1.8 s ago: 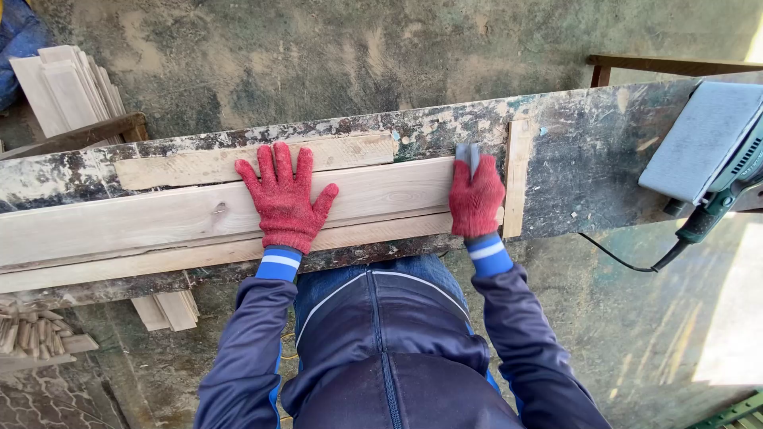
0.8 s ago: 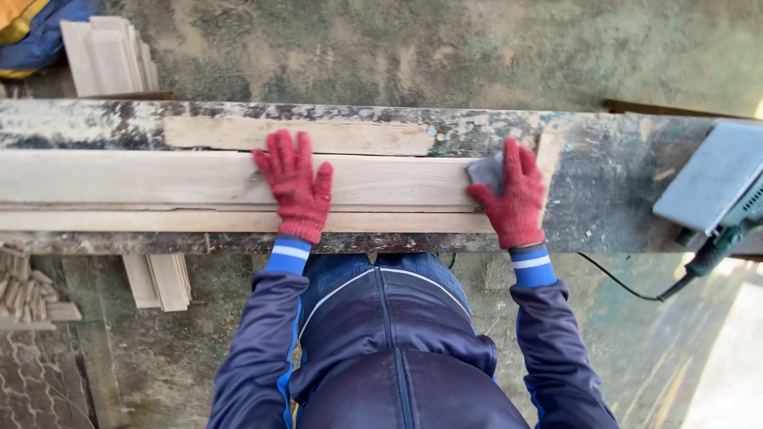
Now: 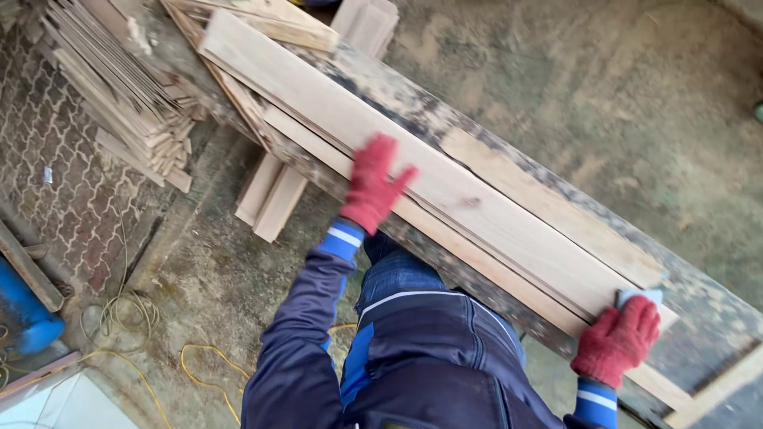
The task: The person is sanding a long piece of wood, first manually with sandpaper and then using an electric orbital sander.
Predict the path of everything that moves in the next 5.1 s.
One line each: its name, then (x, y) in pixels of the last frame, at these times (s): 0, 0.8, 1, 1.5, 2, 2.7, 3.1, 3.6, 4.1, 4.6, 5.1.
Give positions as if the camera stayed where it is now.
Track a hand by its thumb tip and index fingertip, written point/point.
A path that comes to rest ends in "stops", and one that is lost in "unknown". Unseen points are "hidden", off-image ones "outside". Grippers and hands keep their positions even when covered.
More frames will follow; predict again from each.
long pale wooden plank with a knot: (411, 169) (407, 163) (391, 150) (374, 159) (368, 150) (375, 160) (366, 168) (374, 169) (357, 169) (337, 174) (335, 164)
folded blue-grey sandpaper: (639, 300) (410, 172) (413, 170) (187, 76) (295, 127) (166, 90) (291, 115) (260, 104) (294, 118) (288, 125) (263, 108)
left hand: (406, 168)/(390, 141) (242, 55)/(222, 64) (211, 44)/(205, 50) (201, 91)/(183, 48) (213, 111)/(202, 59) (190, 60)/(218, 77) (226, 117)/(209, 77) (216, 126)/(203, 74) (196, 117)/(185, 76) (187, 102)/(195, 82) (185, 101)/(190, 76)
right hand: (606, 311)/(634, 294) (395, 189)/(408, 167) (396, 183)/(422, 160) (172, 110)/(185, 59) (282, 151)/(297, 115) (150, 122)/(166, 73) (269, 129)/(305, 102) (233, 116)/(272, 84) (283, 139)/(298, 102) (264, 136)/(278, 118) (251, 113)/(265, 105)

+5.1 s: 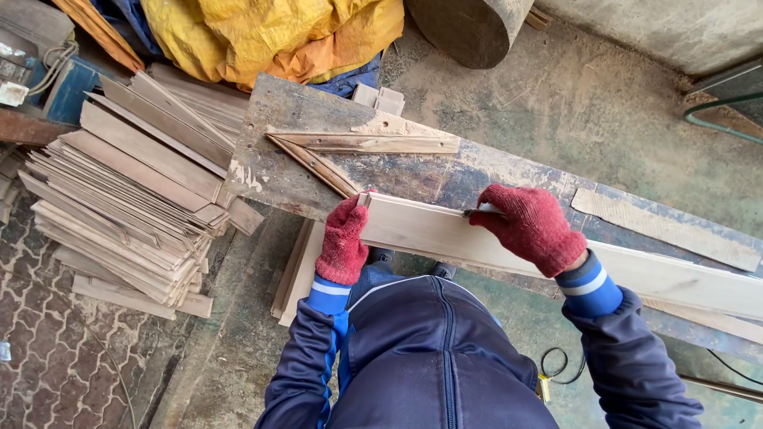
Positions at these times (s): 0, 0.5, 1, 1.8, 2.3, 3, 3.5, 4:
long pale wooden plank with a knot: (554, 253) (560, 253) (569, 255) (561, 249) (571, 243) (570, 256) (576, 246) (578, 250)
folded blue-grey sandpaper: (484, 211) (406, 195) (399, 196) (445, 215) (520, 223) (470, 218) (394, 217) (461, 229)
left hand: (367, 213)/(367, 190) (370, 238)/(379, 209) (367, 237)/(379, 205) (352, 219)/(364, 185) (367, 225)/(369, 192) (382, 229)/(382, 195) (368, 202)/(374, 186) (409, 225)/(402, 192)
right hand: (471, 217)/(484, 208) (405, 203)/(416, 193) (398, 206)/(409, 195) (432, 225)/(453, 193) (514, 226)/(540, 200) (464, 223)/(474, 215) (379, 242)/(383, 188) (444, 234)/(467, 228)

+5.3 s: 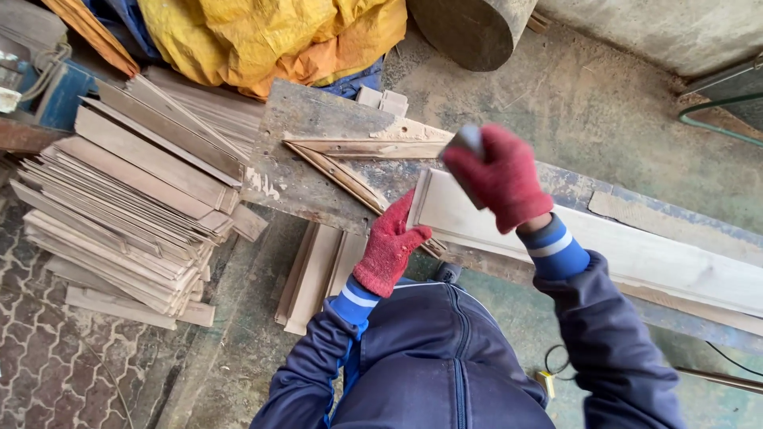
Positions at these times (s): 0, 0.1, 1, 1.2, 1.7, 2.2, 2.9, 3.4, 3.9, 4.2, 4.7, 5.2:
long pale wooden plank with a knot: (590, 248) (592, 251) (587, 243) (596, 252) (595, 252) (592, 256) (556, 254) (550, 248) (544, 251) (536, 252) (538, 249) (539, 256)
folded blue-grey sandpaper: (465, 153) (483, 150) (486, 146) (442, 188) (459, 223) (550, 227) (624, 242) (673, 252) (624, 239) (544, 244) (617, 239) (663, 256)
left hand: (436, 233)/(418, 189) (436, 233)/(417, 190) (409, 237)/(390, 196) (384, 241)/(368, 202) (368, 247)/(358, 205) (369, 251)/(361, 205) (460, 252)/(456, 234) (479, 255)/(451, 231) (465, 265)/(471, 240) (468, 259)/(454, 230) (461, 264)/(461, 239) (452, 272)/(457, 240)
right hand: (434, 153)/(462, 147) (470, 124)/(490, 127) (474, 142)/(506, 125) (442, 186)/(451, 155) (448, 235)/(467, 192) (544, 234)/(561, 207) (603, 249)/(620, 223) (667, 251)/(689, 227) (618, 242)/(646, 209) (520, 260)/(554, 209) (599, 239)/(632, 205) (659, 257)/(678, 235)

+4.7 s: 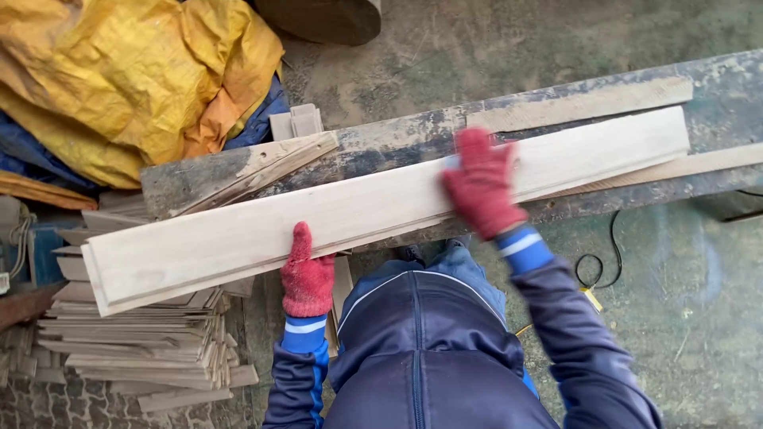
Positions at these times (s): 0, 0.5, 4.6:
folded blue-grey sandpaper: (454, 164) (508, 161) (755, 142)
right hand: (437, 172)/(455, 125) (501, 164)/(518, 134) (736, 152)/outside

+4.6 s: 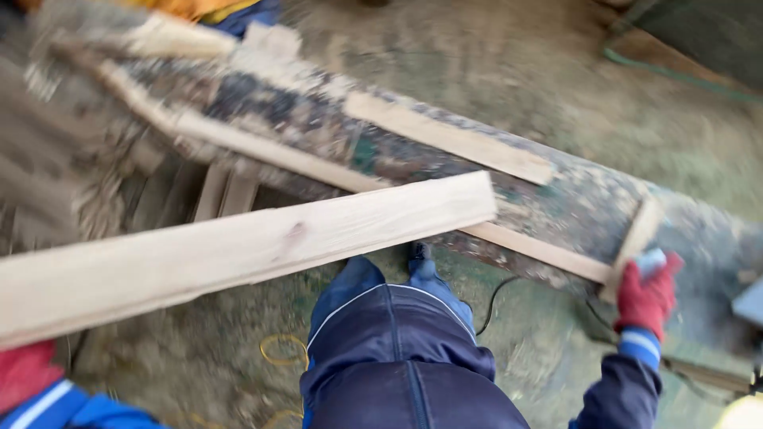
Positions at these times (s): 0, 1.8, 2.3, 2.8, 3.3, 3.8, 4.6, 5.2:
long pale wooden plank with a knot: hidden outside outside (87, 166) (181, 159) (116, 138) stops
right hand: (631, 266)/(673, 258) (142, 250)/(177, 240) (213, 206)/(231, 200) (276, 239)/(295, 236) (284, 268)/(305, 268) (279, 270)/(295, 271) (177, 277)/(182, 276) (250, 277)/(252, 284)

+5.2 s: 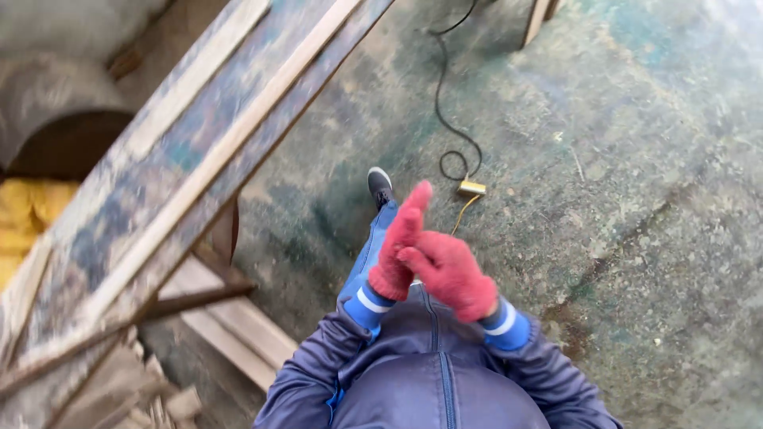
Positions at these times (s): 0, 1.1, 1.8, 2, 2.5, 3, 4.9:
long light-brown wooden plank: (536, 21) (536, 21) (536, 21) (536, 21) (536, 21) outside outside
left hand: (400, 210)/(412, 185) outside outside outside outside outside (269, 166)/(279, 121)
right hand: (404, 250)/(415, 255) outside outside outside outside outside unknown

